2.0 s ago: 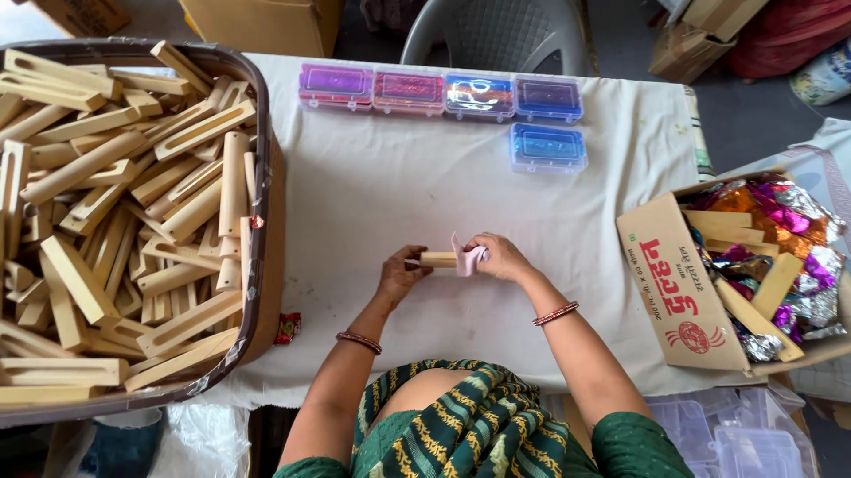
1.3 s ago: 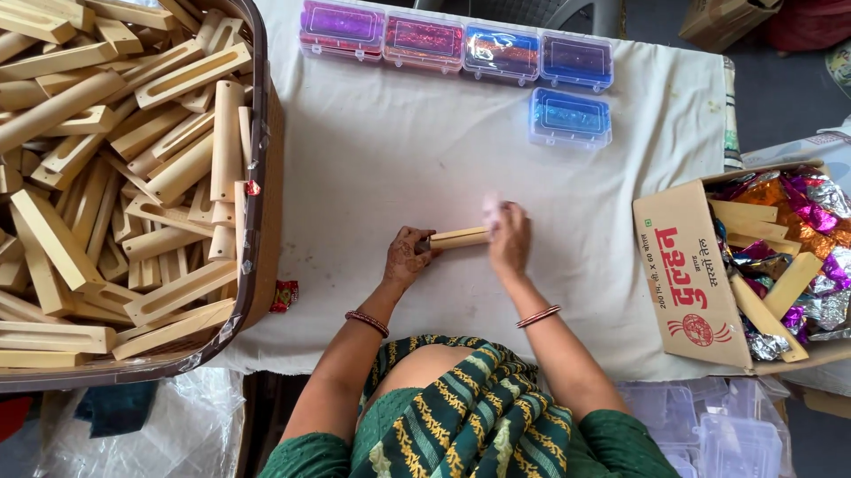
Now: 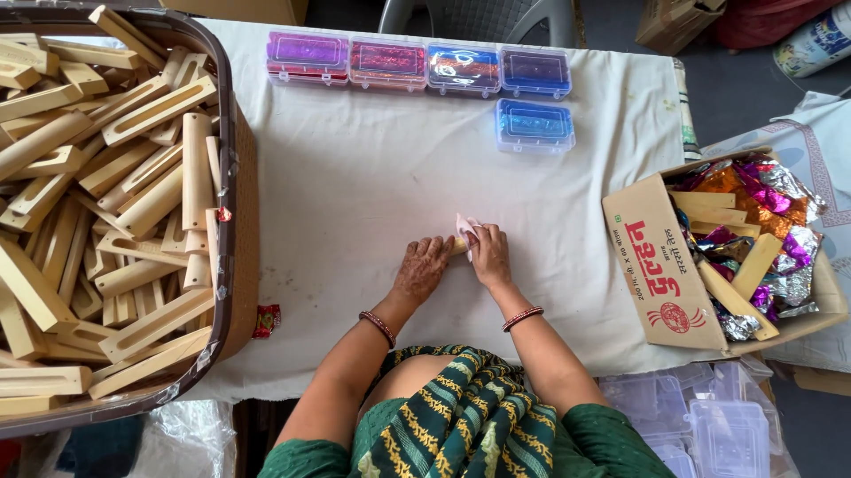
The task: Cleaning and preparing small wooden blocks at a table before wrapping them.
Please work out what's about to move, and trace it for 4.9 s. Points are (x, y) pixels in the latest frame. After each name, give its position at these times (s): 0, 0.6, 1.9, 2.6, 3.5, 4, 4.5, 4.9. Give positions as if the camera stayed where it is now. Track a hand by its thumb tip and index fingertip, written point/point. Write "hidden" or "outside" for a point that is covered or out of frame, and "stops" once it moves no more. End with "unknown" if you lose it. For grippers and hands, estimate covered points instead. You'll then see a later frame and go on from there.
light wooden block: (452, 247) (441, 264) (439, 259) (430, 251) (429, 246) (441, 245) stops
pale pink cloth: (467, 231) (454, 228) (464, 208) (442, 217) (455, 216) (474, 228) (476, 227) (422, 237)
left hand: (446, 268)/(450, 237) (430, 255)/(441, 258) (425, 257)/(439, 262) (427, 266)/(420, 242) (411, 265)/(405, 246) (416, 265)/(410, 245) (414, 272)/(407, 250) (412, 274)/(400, 255)
right hand: (471, 235)/(474, 227) (450, 253)/(452, 229) (464, 219)/(468, 222) (440, 232)/(448, 213) (462, 232)/(459, 218) (479, 241)/(472, 222) (477, 242)/(471, 230) (420, 270)/(415, 243)

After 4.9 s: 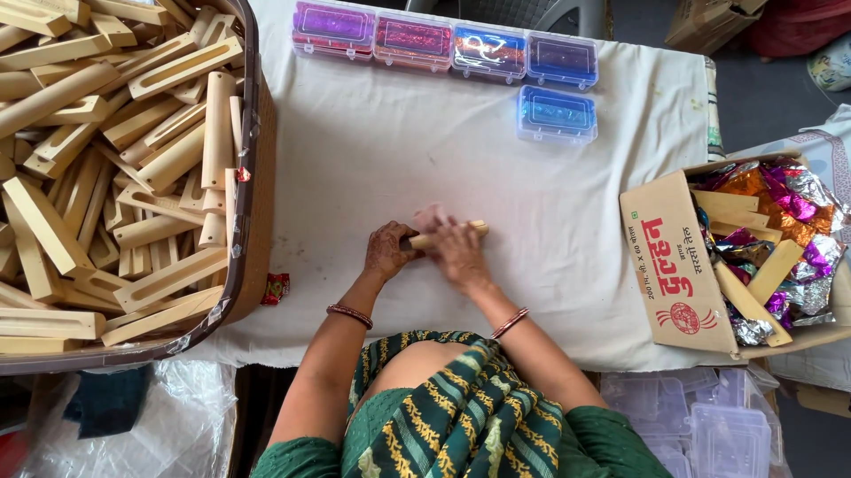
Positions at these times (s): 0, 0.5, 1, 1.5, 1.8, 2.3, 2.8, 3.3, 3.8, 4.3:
light wooden block: (447, 235) (453, 239) (459, 229) (445, 241) (452, 253) (451, 243) (450, 241) (458, 242) stops
pale pink cloth: (432, 220) (443, 221) (445, 219) (464, 222) (485, 244) (482, 235) (471, 225) (443, 231) (451, 222) (495, 248)
left hand: (419, 257)/(409, 238) (435, 256)/(433, 219) (445, 243)/(445, 238) (432, 237)/(441, 250) (438, 247)/(449, 250) (431, 261)/(426, 239) (428, 259)/(415, 210) (421, 261)/(414, 207) (428, 259)/(417, 207) (436, 259)/(443, 229)
right hand: (428, 253)/(426, 226) (441, 251)/(438, 233) (450, 250)/(451, 227) (455, 252)/(446, 232) (474, 230)/(473, 219) (468, 240)/(469, 223) (456, 246)/(453, 225) (431, 249)/(423, 231) (439, 229)/(440, 218) (502, 247)/(502, 228)

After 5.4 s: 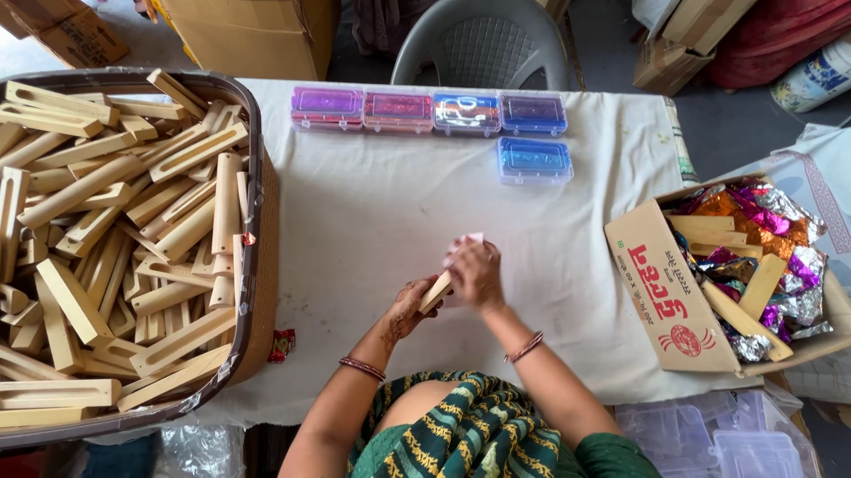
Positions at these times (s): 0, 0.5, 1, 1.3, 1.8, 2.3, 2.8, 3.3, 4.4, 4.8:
pale pink cloth: (465, 250) (442, 268) (428, 275) (478, 267) (473, 268) (457, 260) (433, 272) (434, 271) (467, 236) (440, 257)
left hand: (429, 279)/(443, 279) (428, 278)/(443, 286) (431, 297)/(431, 280) (425, 296)/(418, 274) (419, 297)/(414, 273) (421, 299)/(405, 260) (421, 299)/(414, 282) (418, 298)/(412, 279) (430, 273)/(444, 271) (425, 267)/(438, 270)
right hand: (446, 264)/(450, 253) (431, 288)/(426, 274) (426, 289)/(428, 267) (482, 260)/(478, 247) (469, 258)/(471, 244) (450, 271)/(448, 254) (440, 284)/(426, 259) (420, 293)/(413, 263) (472, 239)/(472, 238) (430, 272)/(428, 251)

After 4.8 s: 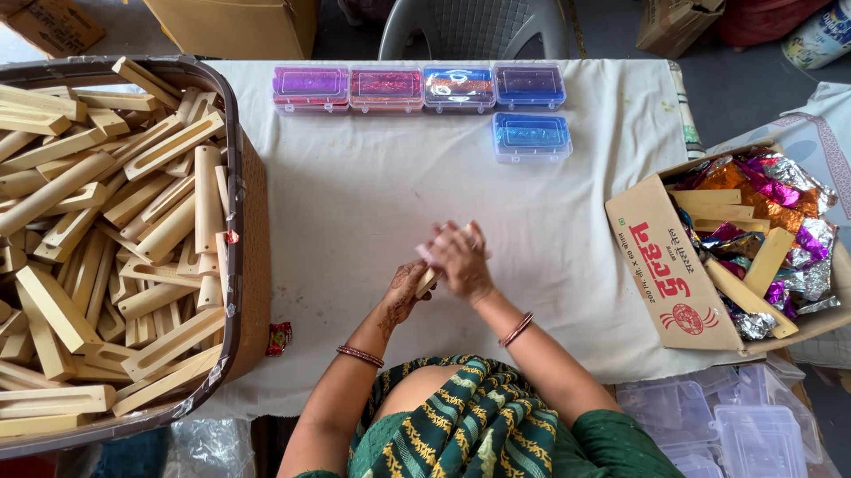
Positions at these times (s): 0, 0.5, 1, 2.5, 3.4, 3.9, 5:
light wooden block: (440, 267) (435, 271) (440, 289) (426, 267) (438, 266) (430, 268) (428, 267)
pale pink cloth: (435, 248) (429, 256) (483, 276) (448, 254) (422, 253) (457, 242) (446, 265)
left hand: (421, 257)/(435, 259) (423, 260)/(436, 268) (427, 278)/(442, 281) (415, 281)/(406, 259) (413, 285)/(404, 264) (418, 285)/(403, 271) (415, 286)/(400, 277)
right hand: (425, 264)/(422, 242) (420, 268)/(420, 250) (452, 246)/(455, 268) (459, 267)/(451, 252) (415, 280)/(411, 264) (450, 247)/(454, 243) (447, 257)/(449, 241)

